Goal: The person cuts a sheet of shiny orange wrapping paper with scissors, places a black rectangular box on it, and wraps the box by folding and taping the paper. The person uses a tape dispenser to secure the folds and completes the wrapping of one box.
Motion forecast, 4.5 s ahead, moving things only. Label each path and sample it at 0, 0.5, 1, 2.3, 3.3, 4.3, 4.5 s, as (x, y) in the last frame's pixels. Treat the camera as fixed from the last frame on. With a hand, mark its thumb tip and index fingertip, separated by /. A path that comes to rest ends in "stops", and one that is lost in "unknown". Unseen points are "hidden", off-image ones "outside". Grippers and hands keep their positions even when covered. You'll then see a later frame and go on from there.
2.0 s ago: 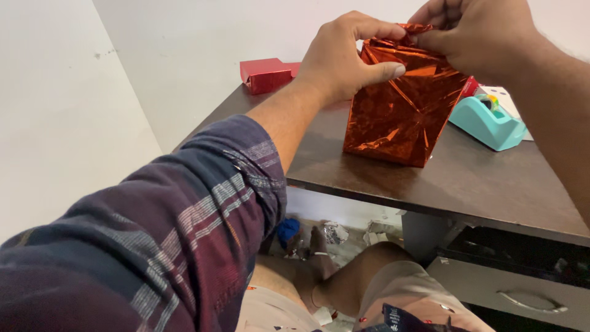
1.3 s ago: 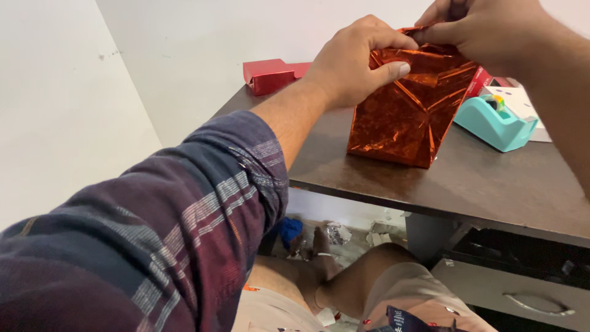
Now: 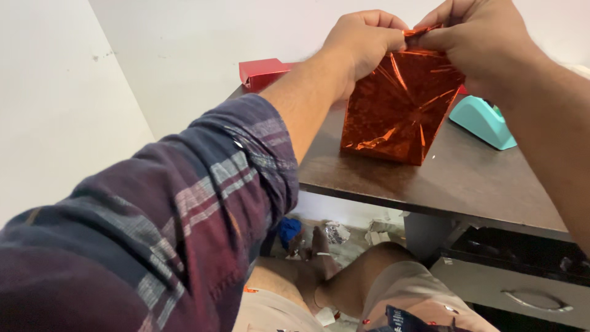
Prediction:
box wrapped in shiny orange paper: (396, 104) (397, 105) (401, 105) (396, 101) (398, 106) (404, 114) (411, 108)
left hand: (404, 45)/(410, 38) (393, 46)/(409, 44) (383, 68)/(399, 52) (402, 46)/(397, 39) (399, 63)/(399, 50) (399, 80)/(395, 41) (398, 95)/(397, 67)
right hand: (424, 39)/(423, 36) (428, 44)/(423, 47) (432, 37)/(428, 37) (425, 44)/(423, 41) (445, 49)/(437, 46) (449, 84)/(444, 72) (450, 94)/(450, 83)

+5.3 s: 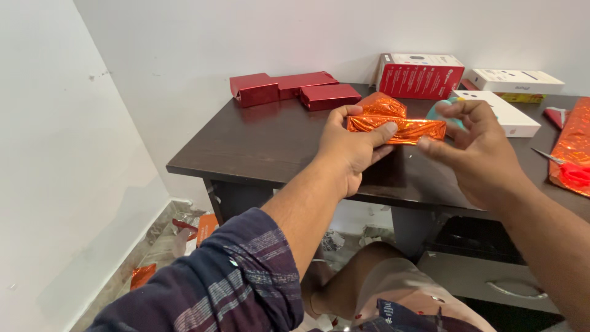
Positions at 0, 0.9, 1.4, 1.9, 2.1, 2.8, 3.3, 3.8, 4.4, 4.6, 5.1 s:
box wrapped in shiny orange paper: (392, 123) (397, 126) (399, 125) (413, 110) (410, 98) (390, 94) (388, 97) (392, 93) (395, 93) (393, 94) (391, 91)
piece of clear tape: hidden hidden hidden hidden hidden hidden (468, 120) (479, 133) (443, 104) (439, 105) (431, 104)
left hand: (392, 127)/(365, 111) (378, 142)/(373, 122) (407, 141)/(378, 121) (418, 130)/(394, 112) (419, 117)/(393, 100) (410, 114)/(385, 98) (407, 113)/(381, 97) (406, 110)/(380, 97) (415, 110)/(383, 97) (413, 112)/(379, 97) (412, 110)/(378, 94)
right hand: (426, 140)/(441, 113) (429, 141)/(425, 126) (429, 139)/(425, 125) (446, 128)/(444, 99) (467, 127)/(470, 107) (471, 126)/(476, 126) (472, 129)/(502, 137) (480, 133)/(477, 143) (449, 108)/(449, 103) (440, 108)/(456, 99) (432, 105)/(439, 114)

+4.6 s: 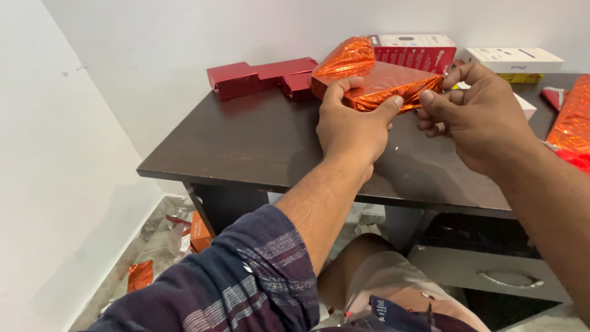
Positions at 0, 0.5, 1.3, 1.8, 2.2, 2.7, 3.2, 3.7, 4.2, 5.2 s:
box wrapped in shiny orange paper: (378, 82) (375, 79) (400, 67) (373, 100) (369, 89) (372, 93) (369, 94) (368, 93) (369, 96) (378, 100)
piece of clear tape: hidden hidden hidden hidden hidden hidden (456, 101) (471, 122) (470, 119) (379, 117)
left hand: (398, 101)/(363, 86) (396, 100)/(361, 84) (408, 73)/(371, 66) (391, 116)/(362, 100) (392, 110)/(365, 91) (394, 119)/(369, 98) (392, 120)/(369, 98) (392, 121)/(368, 98) (389, 124)/(367, 94) (375, 120)/(368, 94)
right hand: (428, 95)/(444, 85) (419, 92)/(427, 102) (433, 76)/(458, 38) (433, 138)/(446, 118) (463, 117)/(485, 103) (458, 110)/(465, 109) (459, 110)/(492, 112) (474, 119)/(473, 131) (473, 119)/(475, 126) (380, 120)/(378, 130)

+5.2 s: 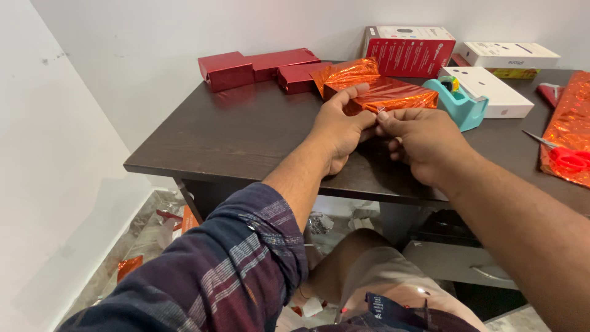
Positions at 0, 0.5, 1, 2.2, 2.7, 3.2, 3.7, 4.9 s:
box wrapped in shiny orange paper: (380, 94) (376, 94) (378, 89) (407, 72) (376, 84) (393, 70) (388, 83) (357, 132)
left hand: (377, 115)/(369, 88) (375, 105)/(366, 92) (370, 98)/(361, 88) (363, 78)/(381, 93) (364, 118)/(365, 97) (389, 76)/outside (327, 1)/outside (295, 172)/(341, 165)
right hand: (382, 115)/(379, 125) (376, 116)/(380, 126) (376, 121)/(377, 130) (387, 102)/(397, 108) (448, 82)/(413, 93) (412, 108)/(404, 88) (405, 123)/(399, 91) (413, 171)/(384, 137)

